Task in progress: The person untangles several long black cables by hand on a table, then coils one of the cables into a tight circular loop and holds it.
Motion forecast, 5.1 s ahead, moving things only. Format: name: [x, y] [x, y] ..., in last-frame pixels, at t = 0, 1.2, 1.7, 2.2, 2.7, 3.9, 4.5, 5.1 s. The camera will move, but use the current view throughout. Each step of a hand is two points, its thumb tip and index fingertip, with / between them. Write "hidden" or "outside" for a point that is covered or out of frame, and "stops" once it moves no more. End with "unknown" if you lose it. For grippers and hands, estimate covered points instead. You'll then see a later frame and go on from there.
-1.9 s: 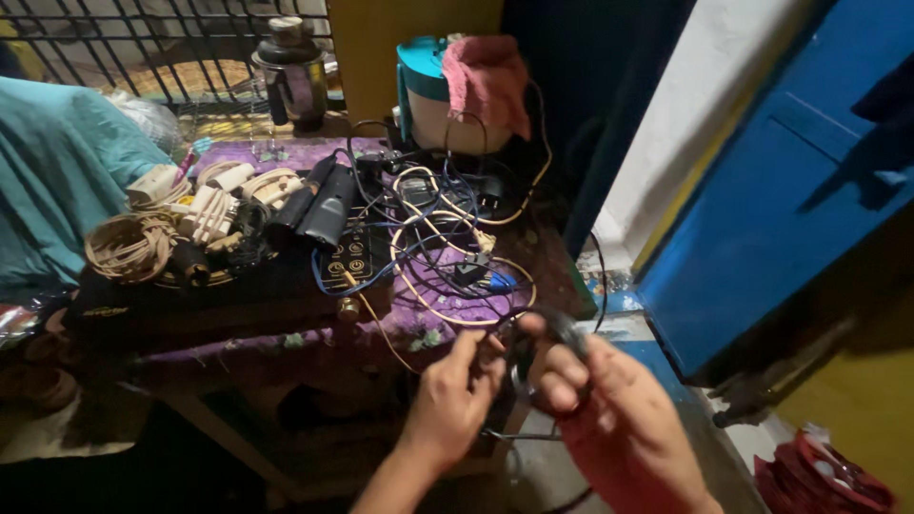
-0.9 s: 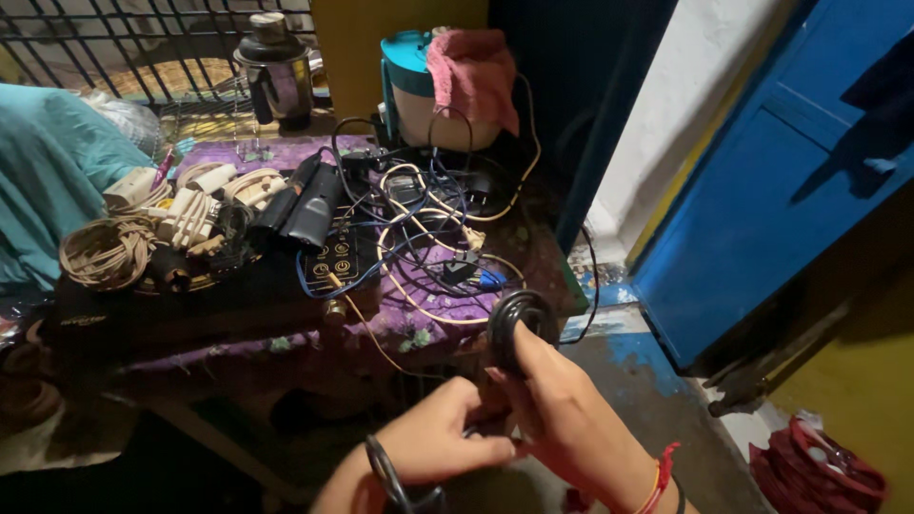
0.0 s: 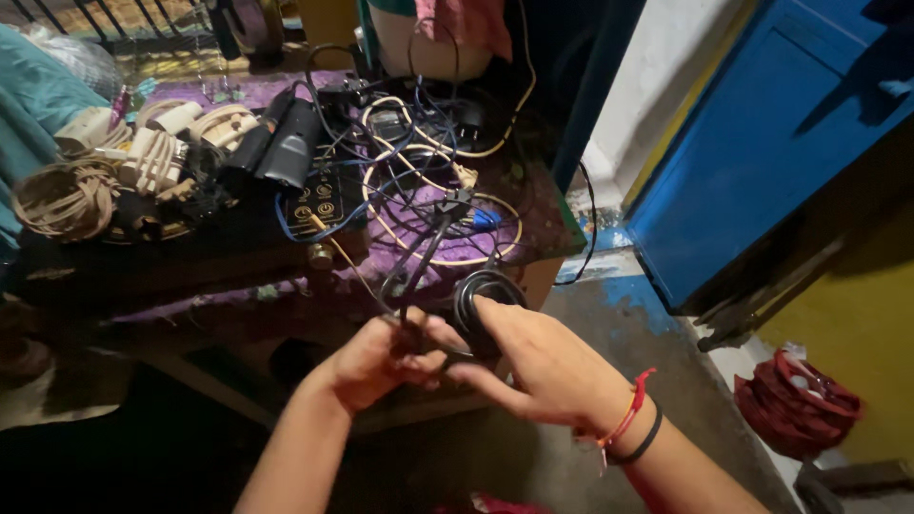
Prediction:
black power cable with plug: [487, 311] [603, 306] [506, 308] [521, 306] [524, 310] [558, 270] [507, 363] [507, 345]
left hand: [424, 314]/[456, 347] [385, 303]/[375, 318] [467, 329]/[487, 285] [460, 281]/[475, 280] [461, 296]/[469, 296] [519, 358]/[514, 340] [500, 296]/[471, 314] [495, 279]/[499, 321]
right hand: [463, 370]/[480, 320] [644, 256]/[614, 302] [538, 267]/[490, 324] [551, 267]/[504, 314] [563, 274]/[514, 306] [530, 290]/[531, 276] [502, 339]/[495, 384] [533, 330]/[486, 356]

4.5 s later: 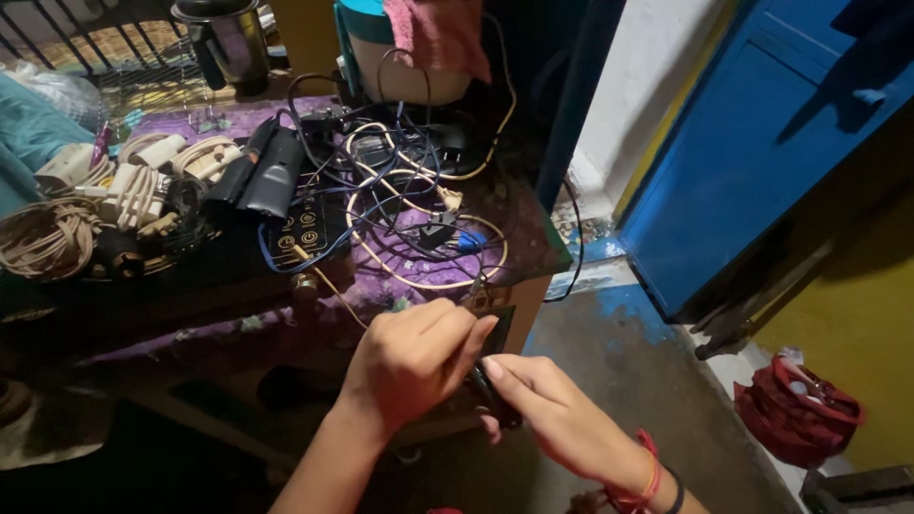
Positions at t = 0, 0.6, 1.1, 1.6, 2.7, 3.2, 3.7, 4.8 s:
black power cable with plug: [494, 391] [495, 372] [539, 338] [586, 286] [570, 304] [500, 364] [506, 359] [551, 270]
left hand: [485, 322]/[456, 341] [480, 304]/[487, 346] [481, 317]/[514, 335] [517, 377]/[528, 350] [510, 398]/[519, 411] [480, 343]/[471, 332] [486, 330]/[489, 329] [516, 390]/[498, 389]
right hand: [489, 365]/[484, 412] [520, 356]/[474, 384] [597, 294]/[526, 313] [630, 279]/[584, 249] [531, 332]/[549, 310] [509, 355]/[511, 393] [534, 340]/[495, 371] [528, 285]/[516, 279]

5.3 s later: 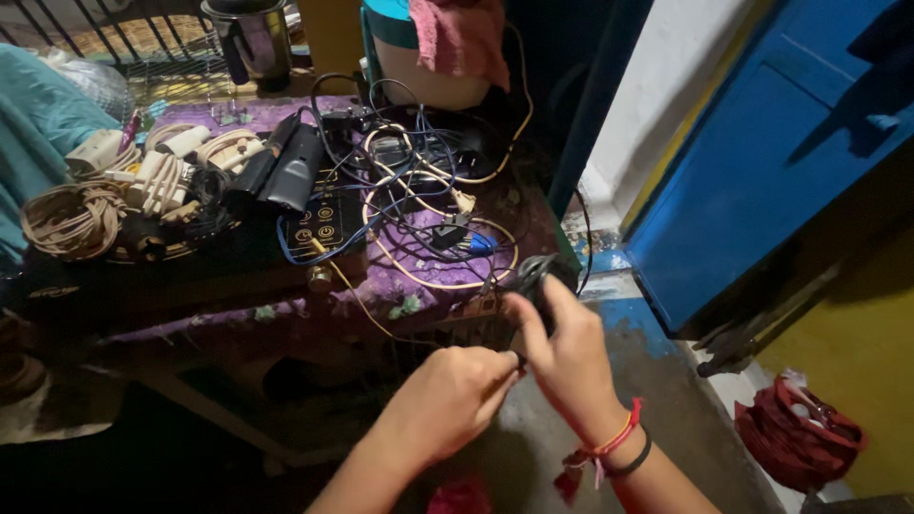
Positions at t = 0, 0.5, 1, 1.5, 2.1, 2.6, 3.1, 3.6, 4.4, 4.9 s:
black power cable with plug: [537, 287] [493, 326] [502, 367] [509, 350] [587, 265] [579, 278] [541, 330] [538, 380] [614, 272] [606, 284]
left hand: [516, 380]/[507, 375] [491, 359]/[454, 334] [490, 349]/[464, 285] [473, 308]/[480, 290] [515, 343]/[526, 318] [525, 385]/[545, 362] [528, 375]/[514, 363] [511, 344]/[490, 328] [564, 326]/[565, 347] [554, 371]/[557, 376]
right hand: [514, 302]/[527, 295] [493, 324]/[502, 345] [488, 359]/[489, 391] [541, 310]/[484, 342] [577, 277]/[562, 254] [536, 304]/[549, 295] [533, 328]/[541, 346] [555, 342]/[540, 402] [620, 300]/[588, 260] [561, 310]/[585, 310]

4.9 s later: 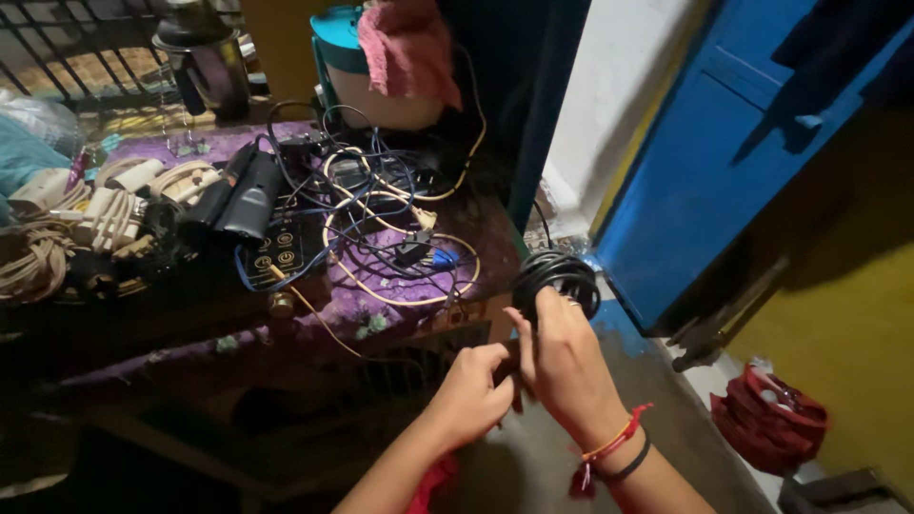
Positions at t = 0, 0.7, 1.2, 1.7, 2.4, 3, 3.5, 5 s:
black power cable with plug: [556, 287] [515, 363] [534, 295] [601, 222] [492, 318] [530, 300] [584, 251] [663, 56]
left hand: [515, 376]/[519, 380] [476, 337]/[460, 328] [476, 320]/[477, 312] [505, 319]/[516, 311] [499, 330]/[484, 270] [478, 305]/[470, 277] [525, 343]/[521, 358] [534, 76]/[544, 101]
right hand: [514, 315]/[536, 313] [509, 311]/[510, 376] [593, 249]/[523, 257] [568, 236]/[564, 221] [494, 301]/[505, 347] [580, 253]/[522, 274] [540, 272]/[556, 262] [616, 31]/[637, 64]

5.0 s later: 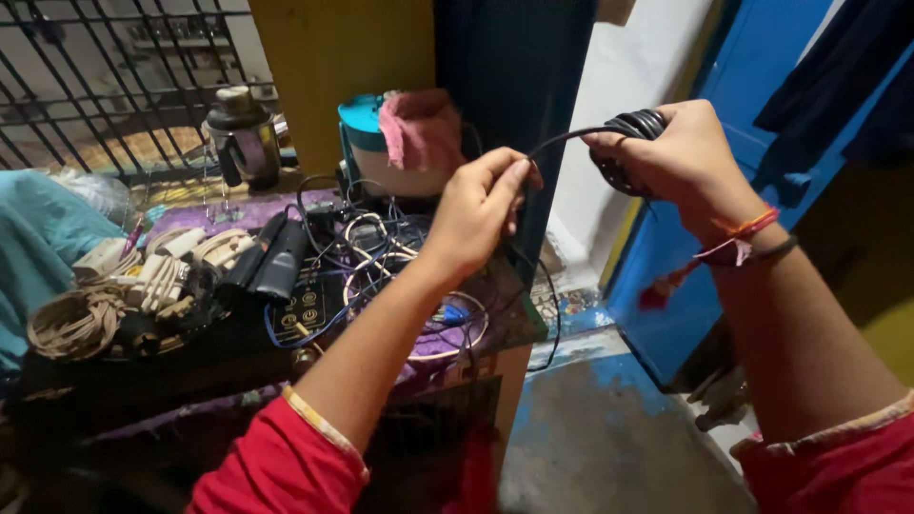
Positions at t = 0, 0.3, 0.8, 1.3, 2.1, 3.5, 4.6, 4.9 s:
black power cable with plug: [631, 150] [622, 165] [570, 230] [552, 169] [567, 213] [574, 198] [554, 263] [530, 266]
left hand: [525, 167]/[535, 185] [521, 142]/[516, 165] [500, 200]/[496, 174] [474, 217]/[484, 219] [503, 276]/[500, 269] [514, 331]/[531, 303] [510, 354]/[492, 353] [498, 378]/[495, 374]
right hand: [590, 131]/[611, 155] [582, 145]/[613, 181] [593, 169]/[564, 228] [617, 140]/[553, 125] [526, 225]/[560, 226] [556, 208]/[538, 190] [585, 230]/[536, 238] [513, 269]/[511, 292]

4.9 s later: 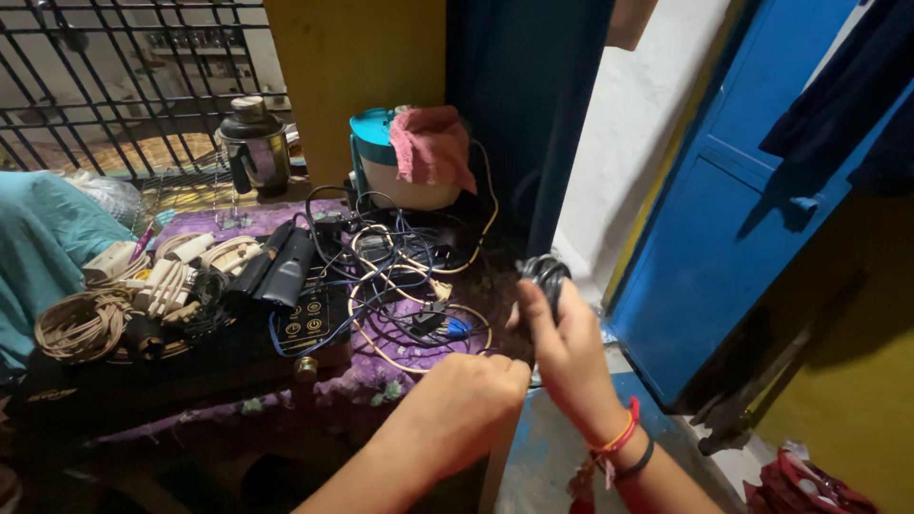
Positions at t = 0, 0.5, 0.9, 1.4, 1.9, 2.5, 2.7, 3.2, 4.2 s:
black power cable with plug: [543, 284] [491, 391] [490, 411] [487, 403] [473, 392] [450, 391] [448, 397] [445, 389] [444, 373]
left hand: [508, 397]/[505, 393] [483, 416]/[485, 385] [449, 327]/[463, 317] [491, 406]/[478, 378] [467, 396]/[476, 370] [426, 360]/[441, 377] [442, 370]/[450, 381] [439, 359]/[447, 377] [437, 355]/[427, 344]
right hand: [526, 288]/[522, 310] [481, 413]/[476, 397] [470, 373]/[470, 434] [500, 328]/[473, 404] [494, 315]/[480, 361] [553, 313]/[539, 322] [568, 304]/[541, 315] [500, 353]/[485, 339] [469, 391]/[470, 376]

